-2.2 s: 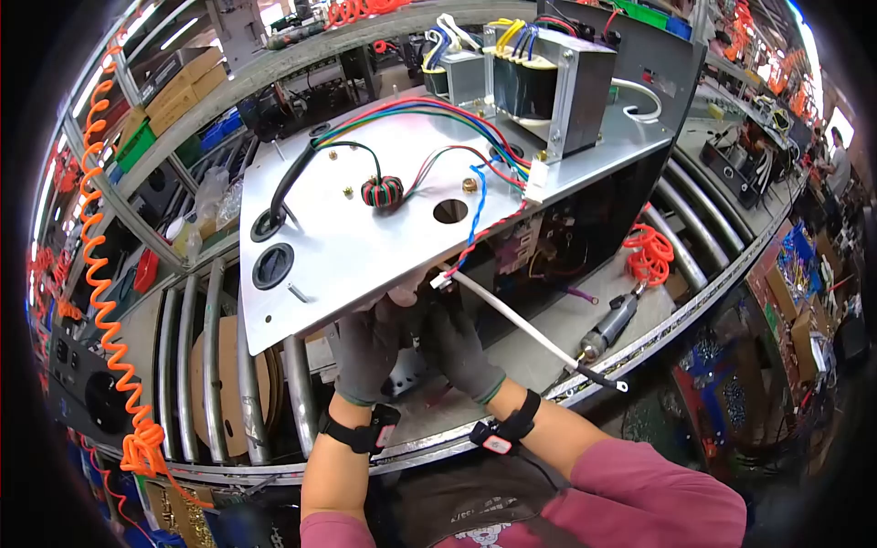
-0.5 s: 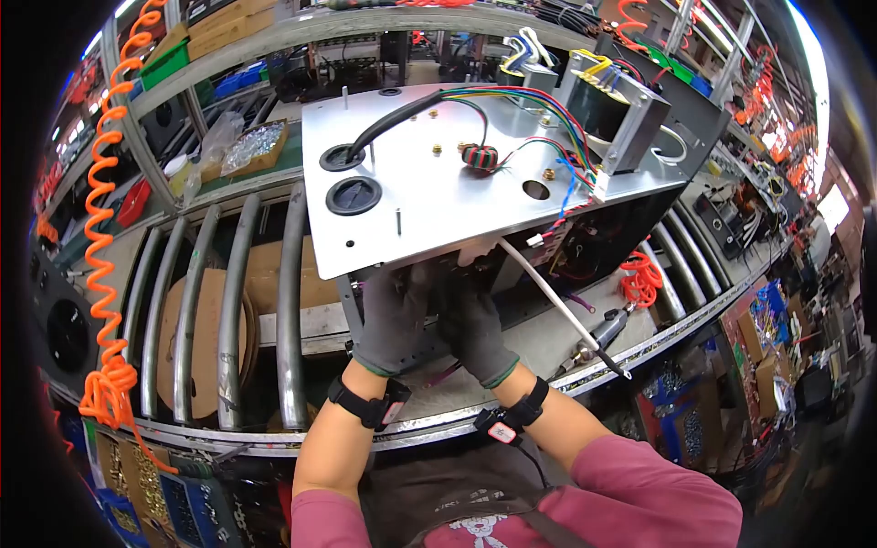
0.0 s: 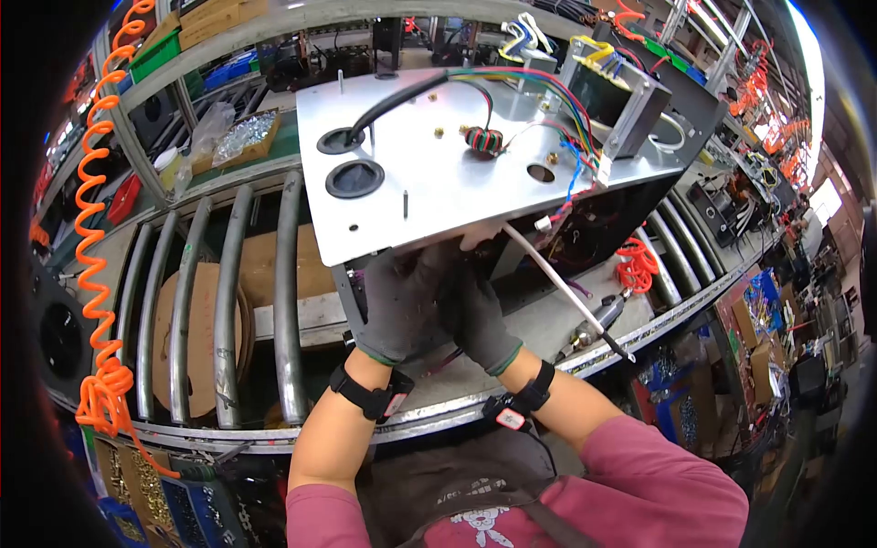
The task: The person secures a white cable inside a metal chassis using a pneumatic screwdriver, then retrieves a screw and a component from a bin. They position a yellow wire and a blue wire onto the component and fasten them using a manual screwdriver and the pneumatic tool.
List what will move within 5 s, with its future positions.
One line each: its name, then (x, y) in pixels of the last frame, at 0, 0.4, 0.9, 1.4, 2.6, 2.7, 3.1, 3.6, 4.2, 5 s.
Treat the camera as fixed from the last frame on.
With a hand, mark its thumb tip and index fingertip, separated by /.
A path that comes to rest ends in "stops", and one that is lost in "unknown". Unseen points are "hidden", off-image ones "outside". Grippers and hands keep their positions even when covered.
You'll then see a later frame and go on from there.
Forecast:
left hand: (440, 242)/(440, 231) (461, 355)/(458, 338) (485, 362)/(479, 359) (488, 365)/(482, 362) (437, 257)/(435, 239) (435, 256)/(432, 236) (424, 255)/(422, 234) (438, 256)/(438, 231) (444, 259)/(444, 231) (441, 278)/(444, 244)
right hand: (441, 290)/(450, 256) (460, 264)/(462, 298) (465, 261)/(471, 301) (462, 263)/(469, 300) (428, 311)/(429, 279) (432, 301)/(430, 278) (453, 272)/(438, 274) (456, 268)/(444, 286) (448, 275)/(435, 277) (432, 301)/(436, 262)

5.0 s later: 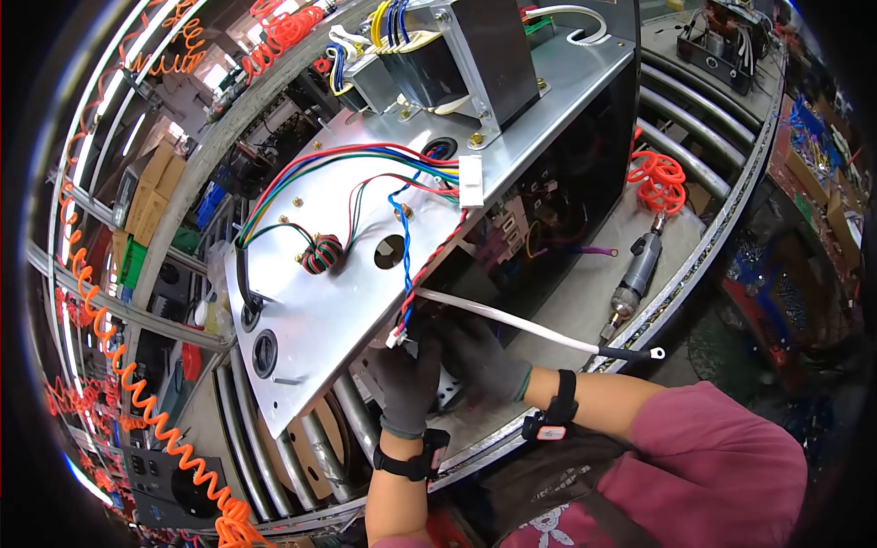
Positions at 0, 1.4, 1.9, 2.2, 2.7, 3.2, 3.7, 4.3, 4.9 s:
left hand: (423, 340)/(407, 310) (504, 395)/(490, 383) (398, 364)/(391, 348) (398, 339)/(387, 318) (400, 330)/(379, 308) (416, 322)/(404, 309) (421, 319)/(403, 302) (425, 320)/(415, 307) (427, 328)/(420, 310)
right hand: (435, 355)/(423, 315) (439, 319)/(451, 354) (431, 327)/(431, 338) (435, 327)/(428, 332) (435, 331)/(429, 334) (435, 323)/(424, 336) (435, 323)/(424, 323) (438, 317)/(426, 329) (439, 316)/(425, 323)

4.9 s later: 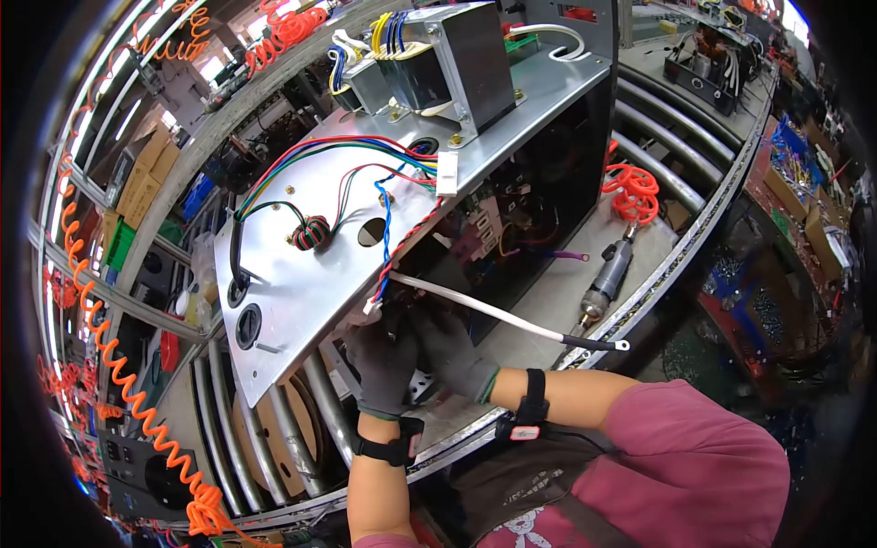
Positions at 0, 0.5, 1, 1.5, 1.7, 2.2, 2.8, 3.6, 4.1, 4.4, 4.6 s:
pneumatic screwdriver: (607, 278) (606, 287) (633, 313) (532, 381) (519, 377) (510, 371) (520, 379) (520, 413) (507, 422) stops
left hand: (403, 319)/(398, 300) (411, 309)/(386, 289) (413, 307)/(394, 290) (419, 313)/(394, 295) (420, 312)/(387, 287) (419, 313)/(385, 288) (417, 317)/(393, 293) (406, 316)/(391, 288) (403, 312)/(382, 291) (408, 316)/(392, 296) (400, 325)/(387, 303)
right hand: (415, 307)/(402, 315) (603, 317)/(579, 286) (624, 337)/(625, 304) (510, 382)/(528, 401) (488, 368)/(497, 384) (484, 361)/(493, 380) (482, 347)/(501, 394) (486, 408)/(503, 408) (473, 424)/(489, 413) (476, 420)/(492, 413) (476, 416)/(493, 417)

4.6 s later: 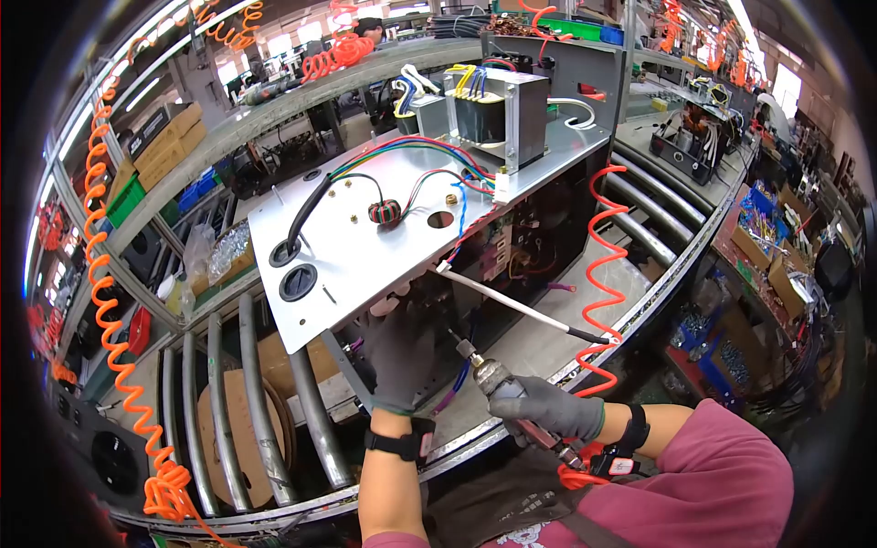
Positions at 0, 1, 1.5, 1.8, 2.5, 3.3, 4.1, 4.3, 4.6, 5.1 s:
blue wire with purple ends: (460, 377) (456, 374) hidden hidden hidden hidden hidden hidden hidden (473, 343)
left hand: (421, 322)/(412, 301) (415, 326)/(421, 315) (420, 311)/(431, 294) (430, 313)/(434, 294) (411, 310)/(429, 295) (414, 317)/(428, 300) (414, 315)/(435, 300) (412, 317)/(429, 300) (408, 314)/(422, 295) (412, 312)/(430, 301)
right hand: (491, 402)/(499, 412) (497, 379)/(499, 405) (495, 380)/(498, 408) (494, 382)/(499, 407) (499, 375)/(503, 411) (503, 382)/(499, 414) (491, 386)/(492, 419) (495, 378)/(505, 422) (494, 371)/(504, 420) (491, 370)/(495, 416)

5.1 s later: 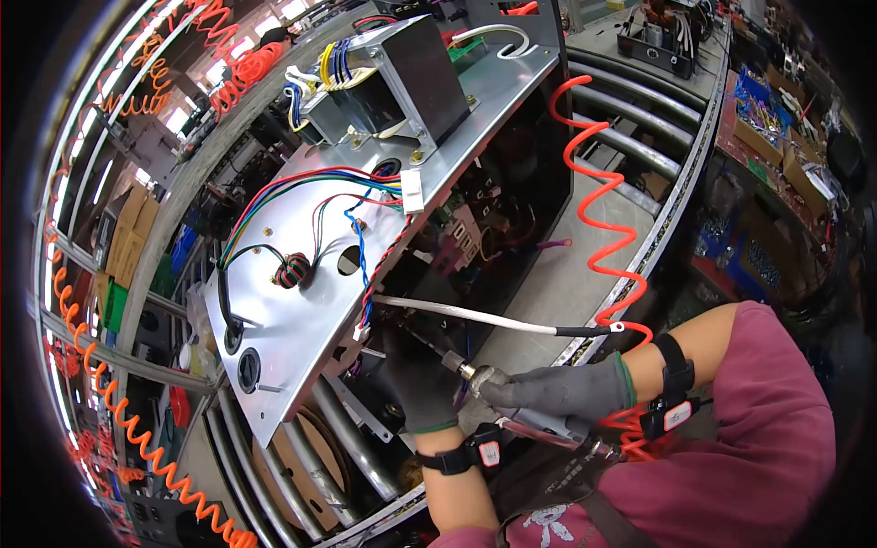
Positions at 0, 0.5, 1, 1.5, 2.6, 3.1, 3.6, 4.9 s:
pneumatic screwdriver: (532, 411) (541, 403) (520, 417) (517, 421) (511, 424) (514, 427) (517, 422) (523, 415)
blue wire with purple ends: (466, 342) (464, 375) (451, 396) (434, 410) (418, 424) (423, 411) (440, 400) (453, 391)
left hand: (391, 329)/(407, 312) (366, 345)/(358, 322) (368, 348)/(357, 331) (380, 352)/(366, 338) (371, 376)/(352, 355) (391, 350)/(368, 340) (410, 355)/(373, 326) (397, 324)/(362, 318)
right hand: (482, 385)/(504, 423) (483, 393)/(500, 410) (479, 387)/(511, 429) (487, 429)/(498, 426) (480, 416)/(487, 422) (471, 404)/(490, 420) (481, 433)/(492, 428) (490, 426)/(499, 425)

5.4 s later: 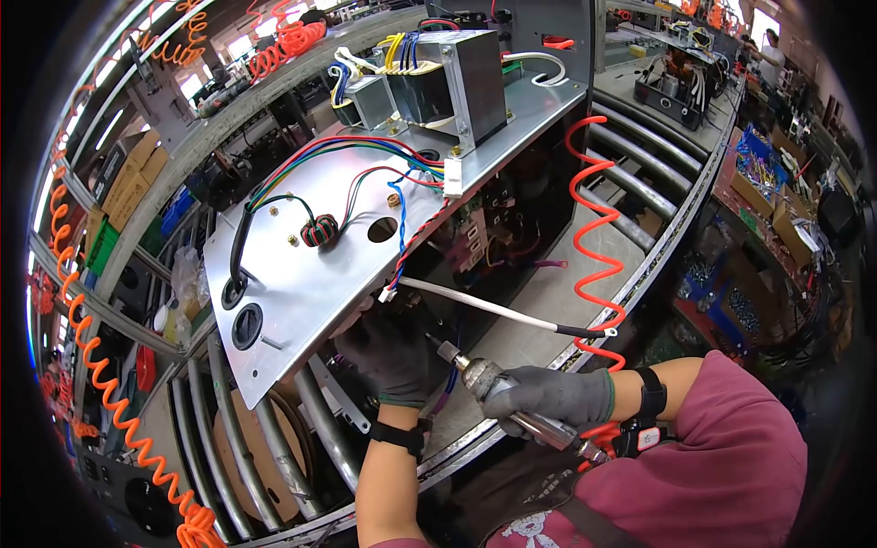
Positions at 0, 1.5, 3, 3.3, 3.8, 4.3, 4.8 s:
pneumatic screwdriver: (521, 408) (517, 413) (529, 440) (531, 449) (539, 429) (522, 408) (515, 417)
left hand: (397, 311)/(368, 292) (405, 326)/(387, 295) (370, 444)/(358, 425) outside outside outside/(289, 547) (400, 343)/(364, 308)
right hand: (487, 410)/(498, 420) (481, 411)/(495, 421) (508, 436)/(504, 427) (508, 452)/(506, 435) (517, 412)/(510, 421) (492, 392)/(492, 402) (489, 384)/(475, 410)

